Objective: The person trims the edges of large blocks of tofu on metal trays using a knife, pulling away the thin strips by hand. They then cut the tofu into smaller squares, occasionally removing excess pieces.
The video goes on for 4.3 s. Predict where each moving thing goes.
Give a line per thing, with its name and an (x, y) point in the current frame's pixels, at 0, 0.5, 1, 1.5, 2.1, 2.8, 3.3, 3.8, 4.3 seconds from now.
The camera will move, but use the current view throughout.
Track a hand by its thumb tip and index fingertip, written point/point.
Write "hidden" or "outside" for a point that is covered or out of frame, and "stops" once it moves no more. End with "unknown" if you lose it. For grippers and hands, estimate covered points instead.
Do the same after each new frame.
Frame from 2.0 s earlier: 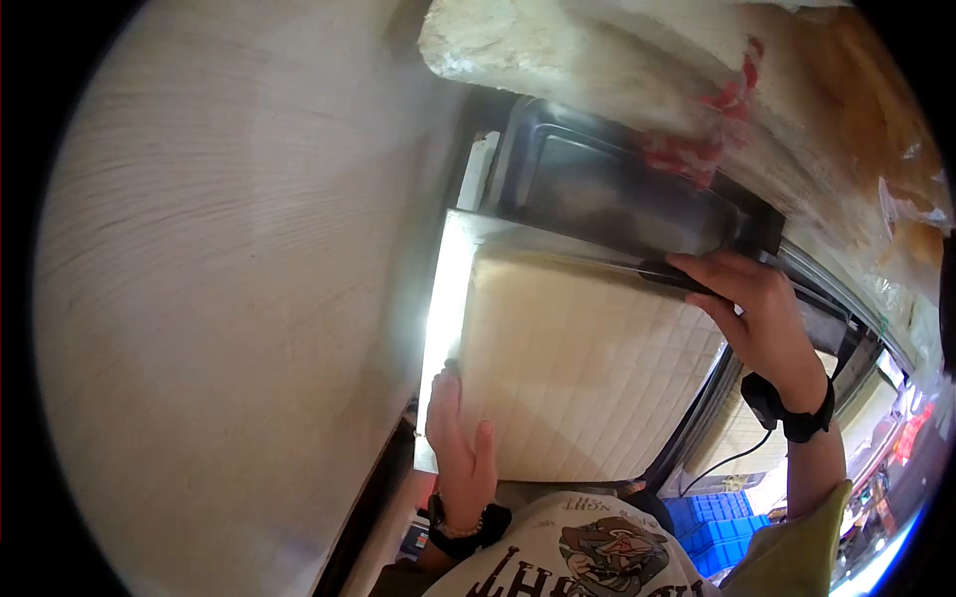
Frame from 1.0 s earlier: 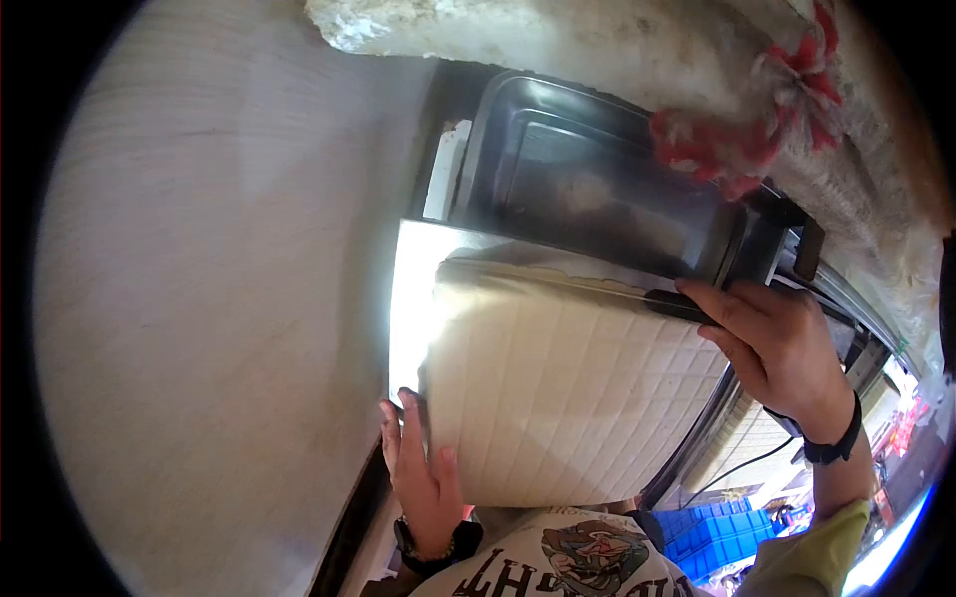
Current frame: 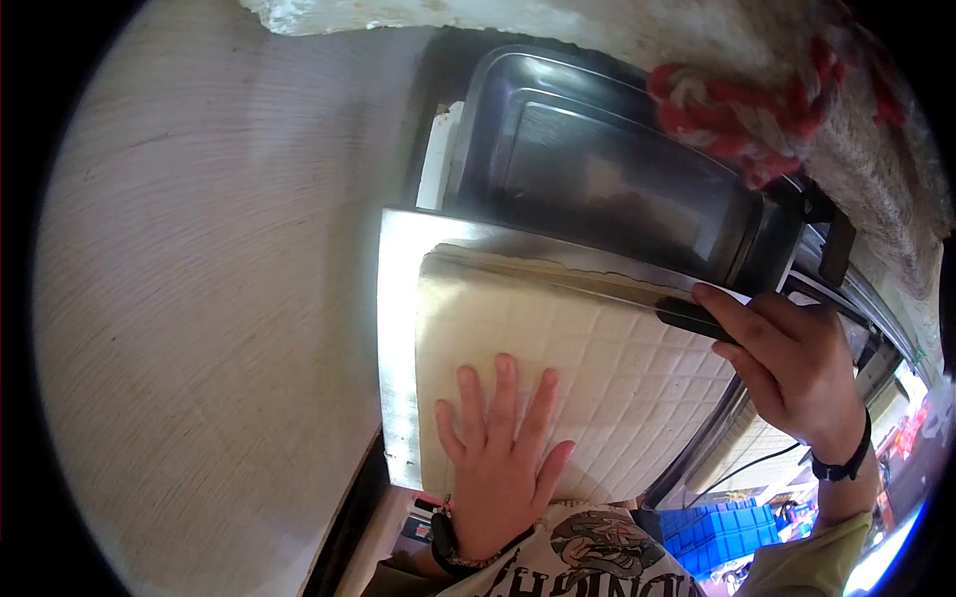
long black-handled knife: (633, 303) (625, 301) (658, 304) (687, 311) (712, 317) (737, 325) (750, 329) (762, 333) (775, 334)
left hand: (564, 442)/(544, 374) (567, 440)/(553, 375) (564, 435)/(553, 372) (562, 436)/(551, 373) (560, 438)/(546, 376) (591, 434)/(557, 369) (651, 461)/(656, 400) (650, 455)/(657, 394) (646, 451)/(654, 395)
right hand: (719, 349)/(705, 285) (723, 340)/(698, 287) (742, 343)/(727, 292) (761, 351)/(752, 299) (784, 351)/(778, 307) (800, 361)/(799, 320) unknown

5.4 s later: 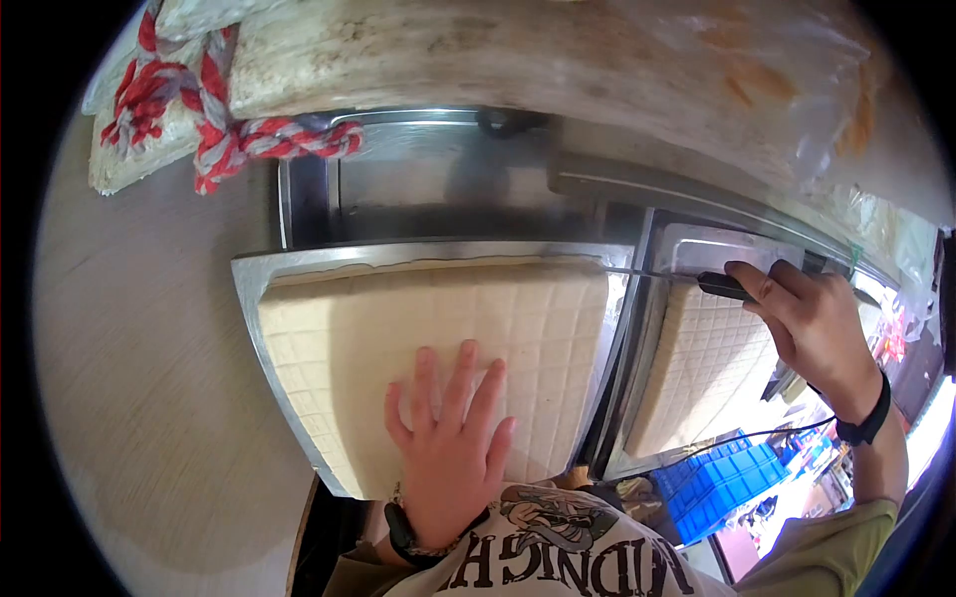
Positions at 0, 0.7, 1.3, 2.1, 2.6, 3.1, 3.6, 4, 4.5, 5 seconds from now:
long black-handled knife: (666, 276) (703, 284) (748, 379) (829, 435) (798, 433) (784, 428) (770, 435) (757, 435) (755, 461) (759, 482)
thin tofu strip: hidden hidden hidden hidden hidden (437, 280) (453, 267) (454, 249) (486, 596) outside
left hand: (504, 421)/(495, 364) (505, 420)/(494, 363) (505, 424)/(493, 369) (365, 311)/(347, 269) (384, 286)/(365, 266) (360, 299)/(351, 251) (362, 301)/(363, 251) (370, 338)/(372, 254) outside outside
right hand: (758, 296)/(740, 264) (780, 313)/(769, 282) (794, 427)/(801, 397) (792, 502)/(780, 478) (767, 502)/(757, 483) (761, 497)/(748, 477) (752, 504)/(741, 485) (739, 503)/(730, 487) (736, 516)/(729, 501) (740, 531)/(730, 517)

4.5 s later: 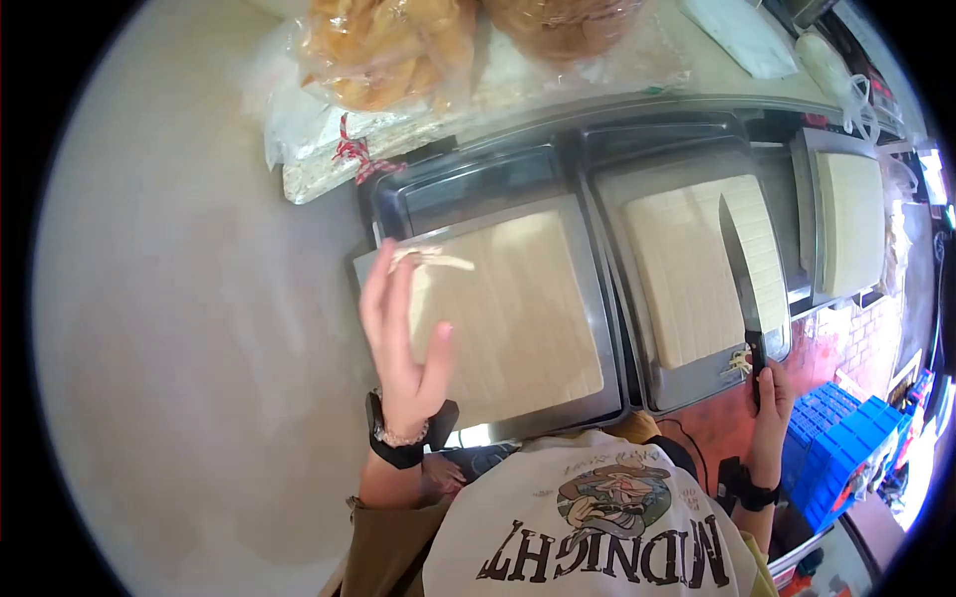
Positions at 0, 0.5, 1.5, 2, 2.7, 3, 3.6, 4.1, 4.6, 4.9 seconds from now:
long black-handled knife: (747, 301) (757, 314) (617, 265) (596, 260) (604, 358) (650, 478) (853, 423) (858, 408) (857, 426) (855, 433)
thin tofu strip: (433, 260) (401, 390) (477, 341) (477, 341) (494, 338) (486, 341) (477, 342) (710, 377) (744, 342) hidden
left hand: (453, 318)/(419, 253) (428, 448)/(359, 404) (372, 278)/(362, 250) (378, 299)/(361, 271) (493, 367)/(484, 346) (491, 358)/(480, 345) (479, 359)/(468, 347) (718, 394)/(714, 383) (748, 362)/(750, 351) (754, 374)/(781, 360)
right hand: (763, 366)/(751, 357) (775, 380)/(760, 372) (649, 313)/(637, 313) (623, 311)/(613, 306) (654, 419)/(645, 400) (704, 492)/(698, 470) (840, 463)/(838, 451) (843, 453)/(840, 441) (842, 464)/(839, 451) (839, 468)/(836, 456)

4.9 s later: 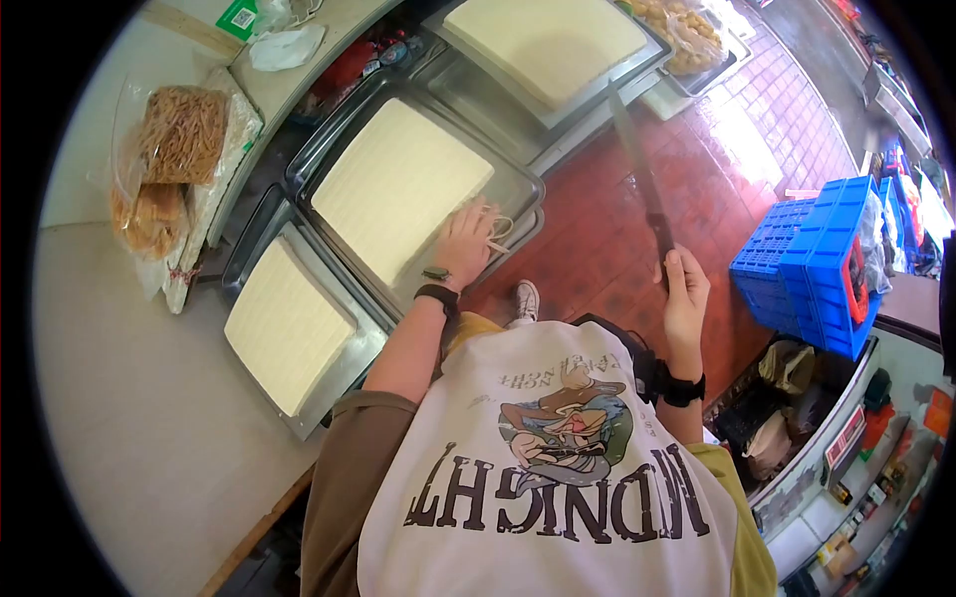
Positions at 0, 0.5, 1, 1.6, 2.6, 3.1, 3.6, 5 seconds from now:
long black-handled knife: (647, 188) (635, 197) (628, 218) (707, 221) (793, 202) (785, 194) (781, 260) (757, 217)
bunch of stringy tofu trimmings: (490, 228) (488, 234) (468, 234) (440, 241) (459, 230) (464, 242) (584, 180) hidden
left hand: (482, 235)/(493, 202) (474, 238)/(481, 215) (461, 232)/(462, 225) (425, 228)/(435, 219) (468, 225)/(458, 225) (460, 214)/(463, 222) (592, 157)/(594, 161) (503, 241)/(512, 240)
right hand: (669, 249)/(654, 238) (664, 258)/(652, 246) (654, 281)/(640, 271) (718, 283)/(700, 273) (801, 254)/(788, 266) (794, 247)/(781, 253) (783, 302)/(773, 294) (764, 264)/(756, 262)

